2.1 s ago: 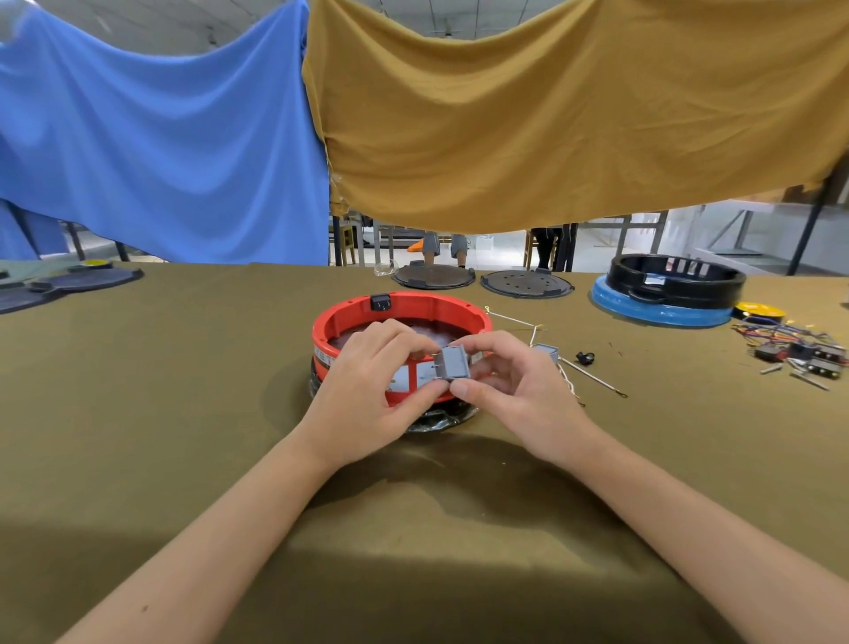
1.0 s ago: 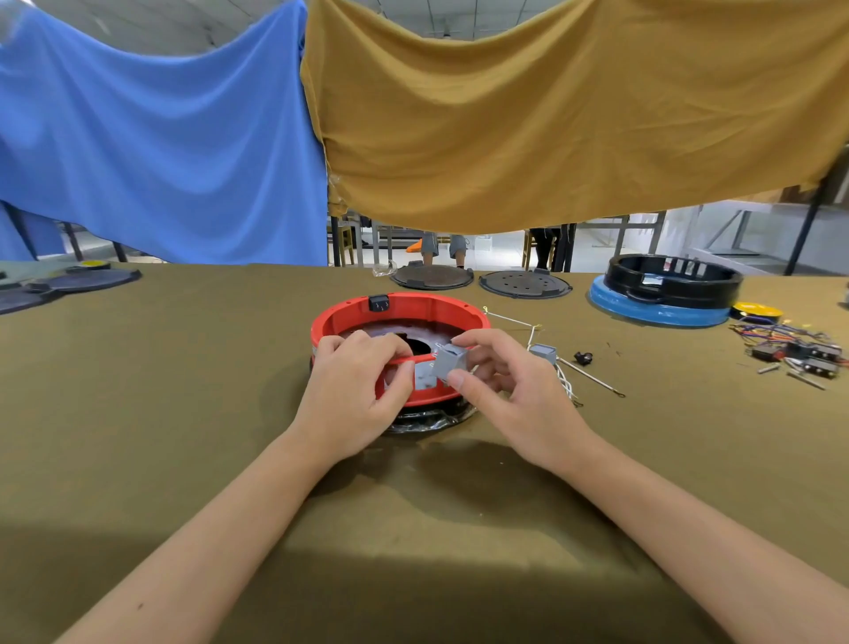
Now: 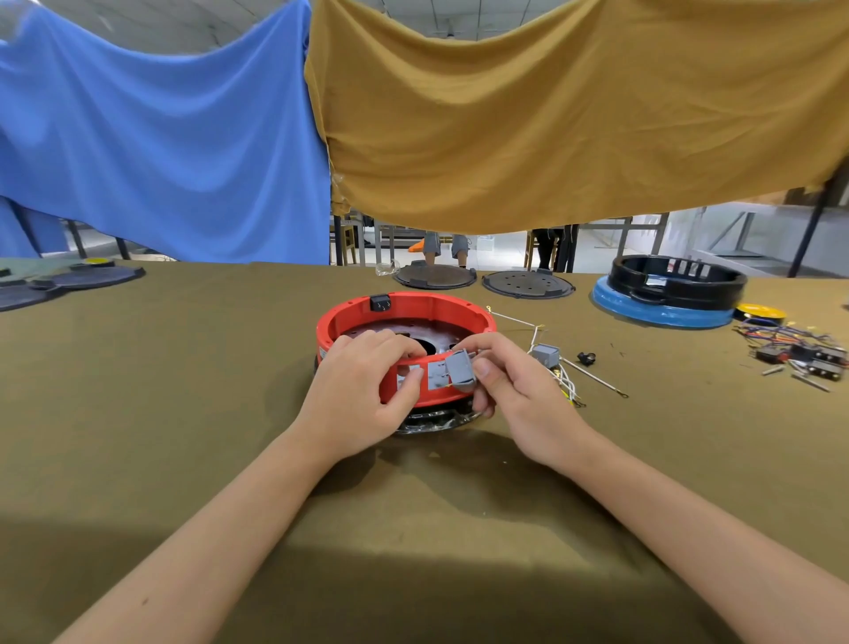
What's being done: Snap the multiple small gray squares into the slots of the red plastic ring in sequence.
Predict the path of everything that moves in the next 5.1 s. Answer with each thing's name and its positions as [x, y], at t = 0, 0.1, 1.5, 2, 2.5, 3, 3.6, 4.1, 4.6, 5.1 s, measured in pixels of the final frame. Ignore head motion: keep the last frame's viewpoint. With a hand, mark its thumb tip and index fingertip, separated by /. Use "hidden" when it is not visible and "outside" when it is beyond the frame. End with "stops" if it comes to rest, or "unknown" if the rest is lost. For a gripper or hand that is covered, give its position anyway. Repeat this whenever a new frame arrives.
left hand: [417, 371]/[422, 358] [417, 370]/[422, 358] [437, 378]/[431, 361] [441, 378]/[432, 361] [440, 379]/[434, 379] [441, 376]/[434, 380] [442, 371]/[435, 377] [443, 370]/[433, 359] [438, 364]/[432, 369] [436, 361]/[431, 372]
right hand: [478, 360]/[455, 351] [476, 362]/[455, 352] [444, 393]/[452, 363] [466, 371]/[456, 364] [465, 369]/[457, 361] [467, 368]/[456, 360] [466, 368]/[459, 361] [464, 363]/[453, 342] [459, 360]/[451, 348] [456, 358]/[451, 352]

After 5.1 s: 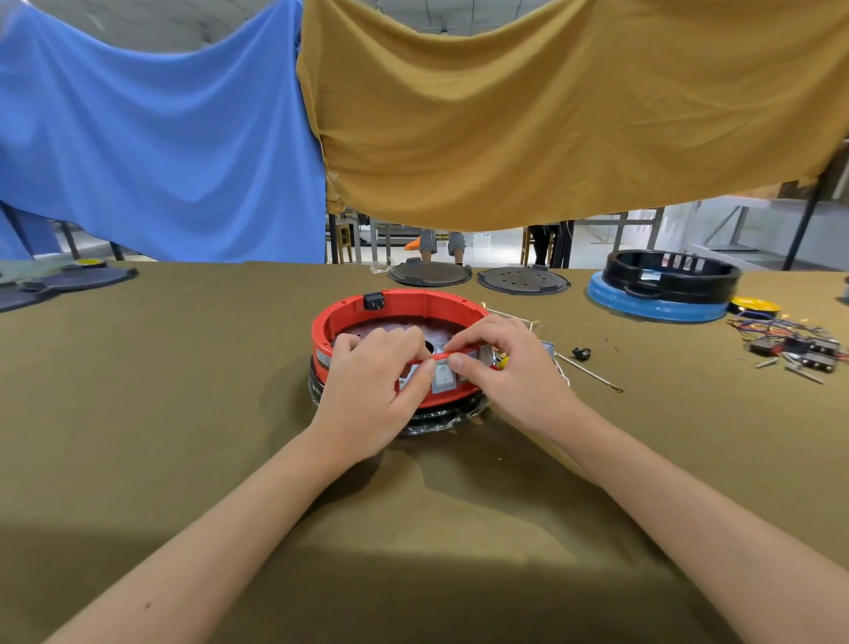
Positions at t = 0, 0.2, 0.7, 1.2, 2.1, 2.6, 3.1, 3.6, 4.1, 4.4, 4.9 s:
small gray square switch: [547, 349] [547, 349] [547, 349] [547, 349] [547, 349] [547, 349] [542, 349] [537, 321] [515, 329] [501, 325] [445, 356]
left hand: [429, 358]/[425, 369] [429, 365]/[429, 358] [428, 380]/[419, 358] [421, 388]/[411, 360] [422, 363]/[409, 368] [419, 360]/[413, 365] [425, 360]/[414, 362] [408, 358]/[413, 361] [412, 370]/[418, 358] [417, 371]/[422, 356] [452, 371]/[440, 340]
right hand: [450, 355]/[445, 348] [462, 347]/[445, 344] [459, 381]/[447, 342] [447, 382]/[443, 344] [446, 360]/[448, 351] [465, 341]/[455, 332] [537, 352]/[528, 339] [530, 319]/[530, 311] [531, 316]/[516, 312] [501, 340]/[497, 308] [455, 364]/[451, 333]

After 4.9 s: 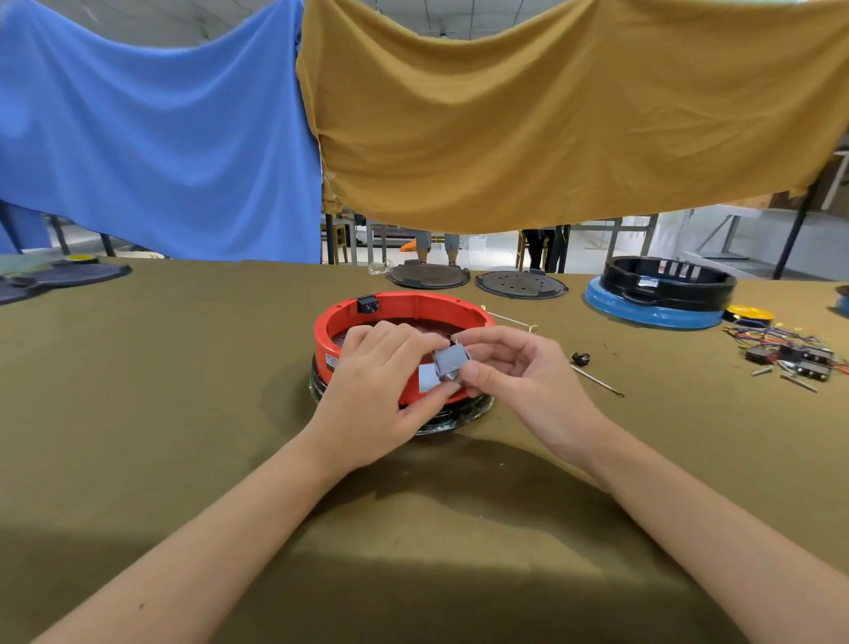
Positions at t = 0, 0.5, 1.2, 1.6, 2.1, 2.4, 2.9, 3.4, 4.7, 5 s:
small gray square switch: [450, 360] [455, 354] [465, 360] [466, 352] [451, 384] [442, 387] [452, 382] stops
left hand: [455, 375]/[443, 344] [448, 369]/[440, 352] [410, 365]/[417, 364] [416, 362]/[420, 359] [415, 369]/[423, 365] [437, 380]/[434, 363] [443, 373]/[432, 363] [440, 373]/[433, 365] stops
right hand: [459, 368]/[454, 337] [464, 362]/[458, 334] [474, 353]/[458, 343] [480, 350]/[461, 337] [460, 376]/[448, 363] [450, 372]/[441, 362] [466, 364]/[460, 360] [463, 362]/[457, 358] [460, 365]/[447, 346] [462, 363]/[446, 346]

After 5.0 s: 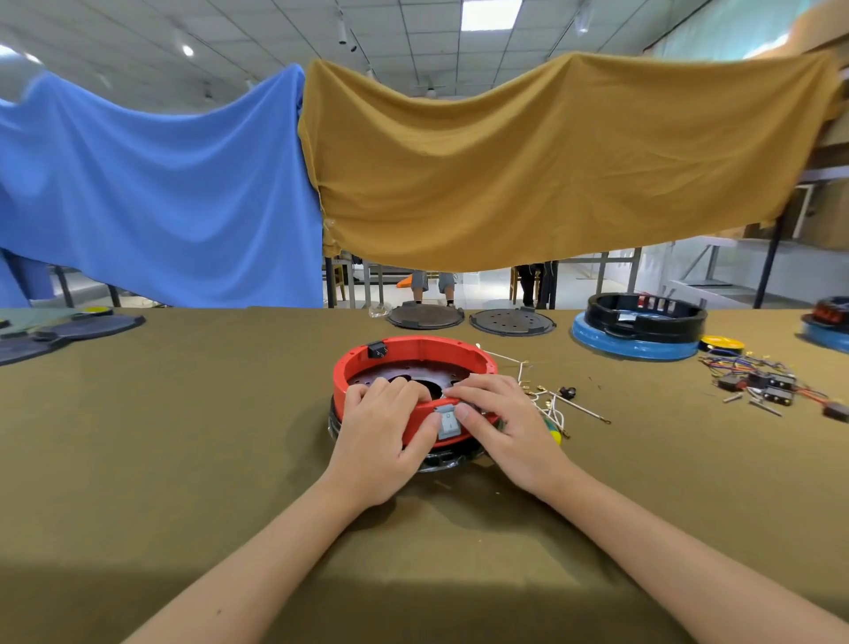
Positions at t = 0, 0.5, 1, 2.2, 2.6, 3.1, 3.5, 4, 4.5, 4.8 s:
red plastic ring housing: [414, 392] [414, 393] [416, 393] [415, 399] [416, 399] [417, 400] [418, 400] [412, 403] [408, 407] [392, 412]
small gray square switch: hidden hidden hidden [455, 422] [455, 422] [455, 422] [455, 422] [482, 417] [486, 411] [457, 417]
small gray square switch: [448, 422] [449, 423] [451, 423] [430, 433] [430, 432] [431, 431] [434, 433] [460, 429] [467, 416] [431, 419]
left hand: [436, 410]/[431, 407] [433, 405]/[429, 408] [433, 417]/[430, 398] [422, 416]/[417, 412] [437, 425]/[424, 412] [435, 426]/[424, 413] [431, 416]/[425, 413] [449, 425]/[437, 414] [332, 384]/[345, 377] [324, 371]/[340, 360]
right hand: [458, 402]/[444, 387] [454, 399]/[444, 386] [459, 399]/[444, 384] [460, 418]/[454, 394] [453, 425]/[451, 396] [452, 418]/[449, 397] [460, 418]/[451, 396] [488, 380]/[484, 364] [478, 393]/[475, 374] [472, 388]/[463, 383]

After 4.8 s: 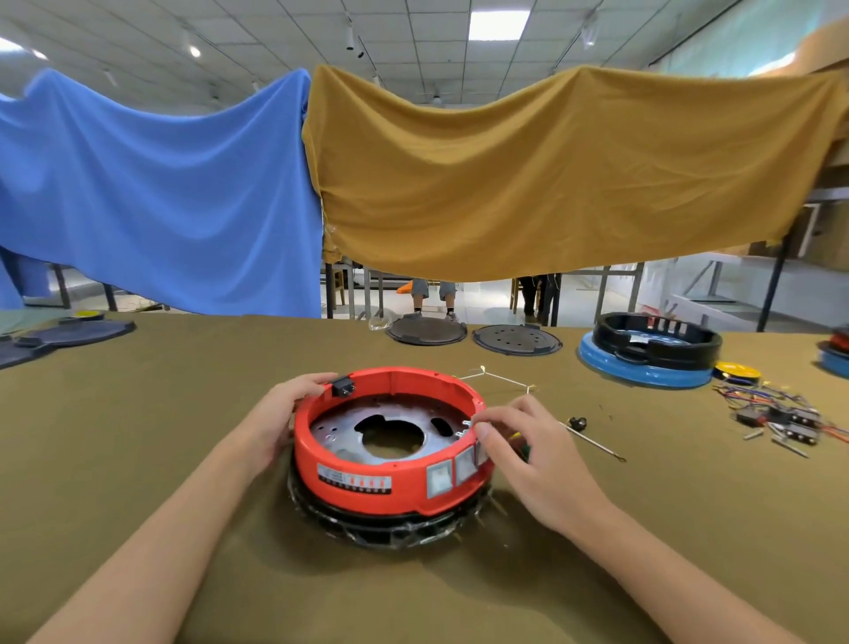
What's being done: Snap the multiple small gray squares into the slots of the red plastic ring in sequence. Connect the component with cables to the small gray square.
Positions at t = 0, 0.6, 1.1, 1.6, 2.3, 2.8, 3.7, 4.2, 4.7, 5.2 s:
red plastic ring housing: [391, 445] [395, 453] [412, 459] [426, 465] [424, 463] [429, 463] [426, 462] [426, 462] [429, 461] [421, 450]
small gray square switch: [466, 465] [504, 455] [504, 455] [504, 455] [504, 455] [504, 455] [504, 455] [504, 455] [504, 455] hidden
small gray square switch: [439, 478] [480, 468] [480, 468] [480, 468] [480, 468] [480, 468] [480, 468] [480, 468] [480, 468] [516, 437]
white cable with brass terminals: [527, 388] [527, 388] [527, 388] [527, 388] [528, 388] [525, 363] [515, 353] [524, 349] [527, 347] [518, 359]
left hand: [319, 397]/[337, 383] [321, 402]/[341, 387] [340, 400]/[355, 389] [349, 406]/[366, 393] [351, 403]/[368, 391] [353, 403]/[369, 393] [350, 402]/[365, 392] [349, 401]/[365, 393] [351, 404]/[371, 395] [317, 424]/[346, 401]
right hand: [480, 426]/[470, 417] [558, 374]/[543, 371] [529, 436]/[537, 437] [531, 436]/[538, 441] [532, 394]/[543, 409] [524, 375]/[526, 385] [529, 356]/[524, 353] [540, 360]/[541, 354] [528, 353]/[521, 351] [523, 361]/[523, 345]

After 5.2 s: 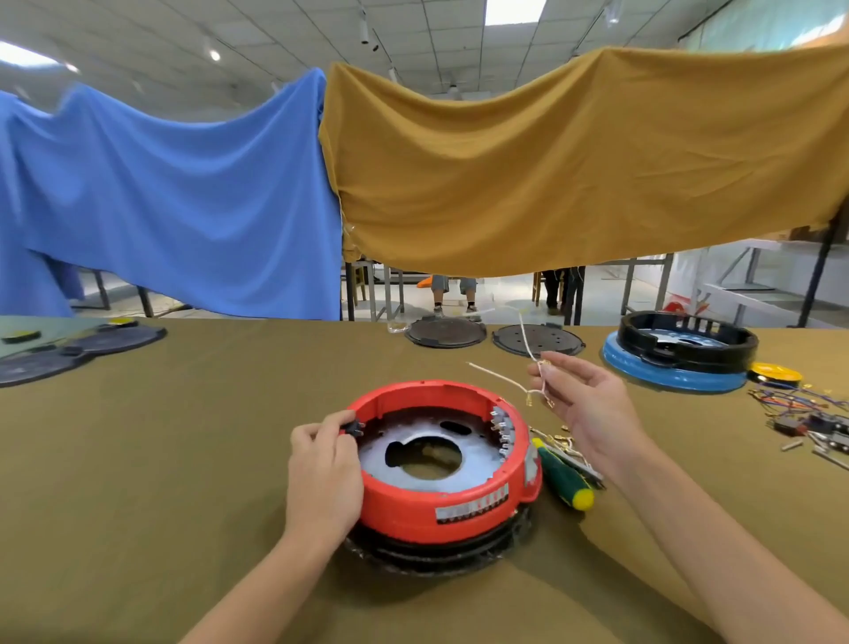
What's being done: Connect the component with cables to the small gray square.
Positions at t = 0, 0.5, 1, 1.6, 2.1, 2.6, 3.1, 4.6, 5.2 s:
red plastic ring housing: [438, 465] [452, 470] [450, 471] [450, 471] [450, 471] [450, 471] [463, 485] [470, 492] [471, 492]
white cable with brass terminals: [536, 369] [493, 375] [497, 360] [500, 426] [480, 452] [470, 444] [508, 461] [507, 486] [507, 485]
left hand: [335, 438]/[363, 415] [367, 398]/[362, 393] [413, 366]/[427, 368] [411, 381]/[415, 376] [413, 377]/[415, 368] [413, 379]/[412, 380] [402, 413]/[422, 397] [412, 408]/[425, 408] [411, 409]/[425, 409]
right hand: [541, 373]/[541, 356] [498, 387]/[498, 364] [502, 388]/[508, 362] [432, 366]/[421, 372] [424, 367]/[419, 377] [418, 383]/[415, 390] [404, 438]/[403, 442] stops

